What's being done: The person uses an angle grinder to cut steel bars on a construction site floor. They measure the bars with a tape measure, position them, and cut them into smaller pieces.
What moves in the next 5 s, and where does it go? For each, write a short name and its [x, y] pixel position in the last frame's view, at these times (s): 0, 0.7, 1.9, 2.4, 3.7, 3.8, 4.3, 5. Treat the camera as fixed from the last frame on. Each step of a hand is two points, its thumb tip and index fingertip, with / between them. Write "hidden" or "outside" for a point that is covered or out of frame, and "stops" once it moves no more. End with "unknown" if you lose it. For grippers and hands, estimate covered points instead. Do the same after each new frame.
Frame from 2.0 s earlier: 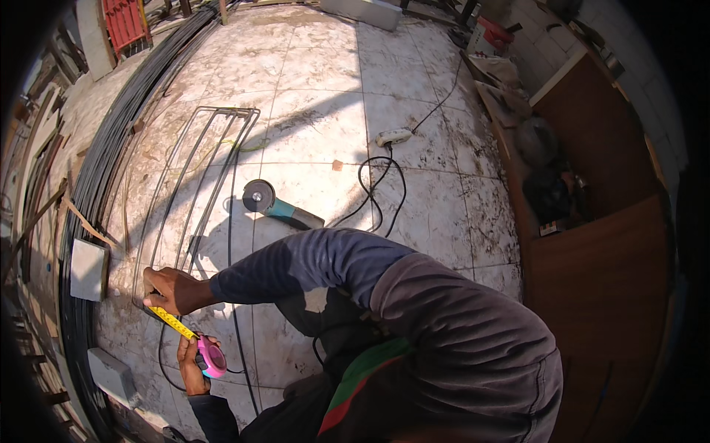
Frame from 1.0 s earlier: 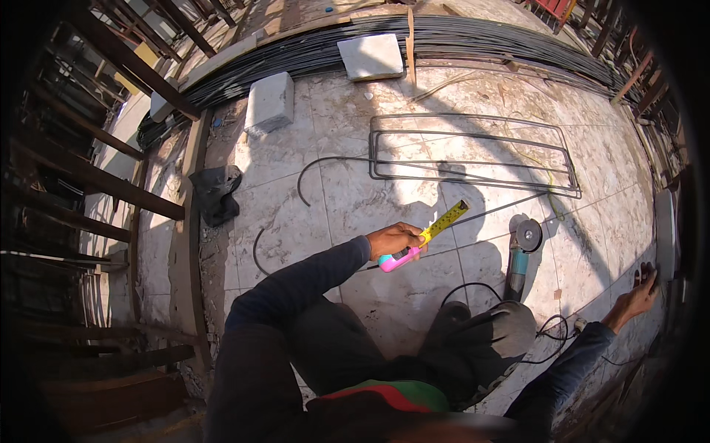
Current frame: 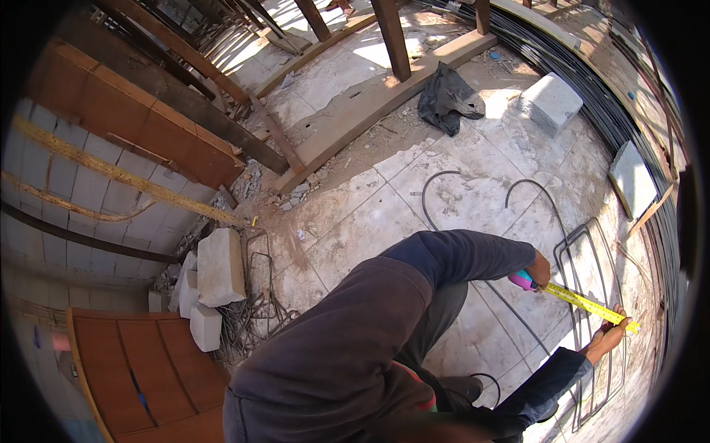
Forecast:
pink and teal tape measure with yellow blade: [524, 279] [515, 275] [501, 276] [478, 246] [477, 242] [477, 238] [436, 246] [442, 267]
long steel bar with hooked end: [503, 299] [503, 299] [503, 299] [503, 299] [492, 302] [487, 297] [493, 312] [495, 303]
left hand: [539, 288]/[535, 291] [524, 279]/[520, 276] [516, 294]/[509, 285] [491, 264]/[484, 261] [492, 255]/[484, 256] [491, 252]/[482, 251] [449, 250]/[440, 248] [447, 291]/[454, 274]
right hand: [627, 320]/[620, 309] [590, 310]/[580, 301] [540, 293]/[533, 288] [543, 334]/[538, 326] [477, 289]/[481, 289] [471, 283]/[473, 284] [524, 324]/[517, 319] [524, 338]/[516, 331]

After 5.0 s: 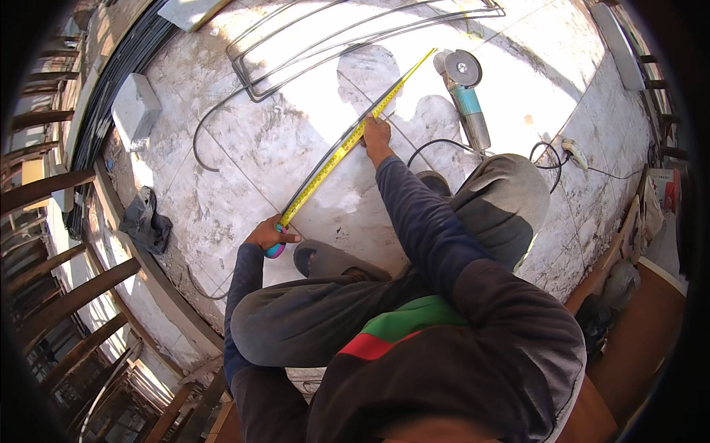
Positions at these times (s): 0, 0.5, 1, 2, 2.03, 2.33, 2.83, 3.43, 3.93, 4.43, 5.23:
pink and teal tape measure with yellow blade: [275, 244] [272, 234] [295, 215] [282, 225] [276, 230] [241, 275] [214, 306] [217, 304] [223, 299] [219, 301] [214, 303]
long steel bar with hooked end: [316, 169] [315, 175] [328, 161] [299, 195] [298, 195] [290, 208] [283, 220] [269, 230] [275, 226] [300, 196] [290, 201]
left hand: [297, 238]/[285, 226] [285, 243]/[275, 216] [301, 225]/[291, 203] [285, 235]/[279, 218] [281, 239]/[274, 222] [249, 279]/[243, 263] [225, 306]/[219, 297] [229, 301]/[225, 296] [233, 298]/[229, 295] [230, 301]/[226, 296] [224, 304]/[220, 298]
right hand: [369, 113]/[362, 124] [363, 115]/[351, 125] [367, 124]/[373, 129] [323, 172]/[326, 156] [323, 172]/[327, 156] [323, 172]/[326, 156] [328, 167]/[327, 154] [291, 207]/[286, 201] [298, 190]/[293, 187] [303, 197]/[302, 193] [302, 195]/[298, 192]

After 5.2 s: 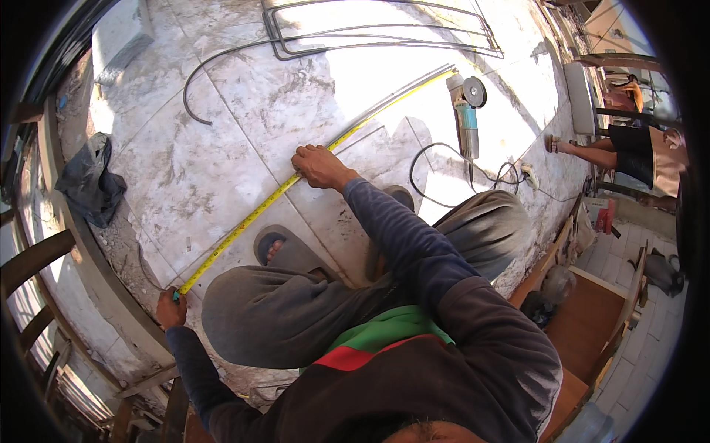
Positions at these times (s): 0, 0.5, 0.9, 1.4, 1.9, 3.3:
pink and teal tape measure with yellow blade: [176, 295] [180, 294] [180, 298] [180, 305] [184, 289] [211, 261]
long steel bar with hooked end: [295, 174] [297, 181] [292, 184] [284, 186] [293, 178] [311, 170]
left hand: [181, 297]/[174, 290] [186, 296]/[180, 288] [186, 302]/[180, 288] [187, 310]/[177, 293] [190, 291]/[182, 281] [216, 262]/[210, 252]
right hand: [306, 169]/[302, 165] [305, 178]/[304, 173] [299, 184]/[298, 182] [291, 185]/[289, 181] [315, 155]/[315, 151] [343, 139]/[342, 138]

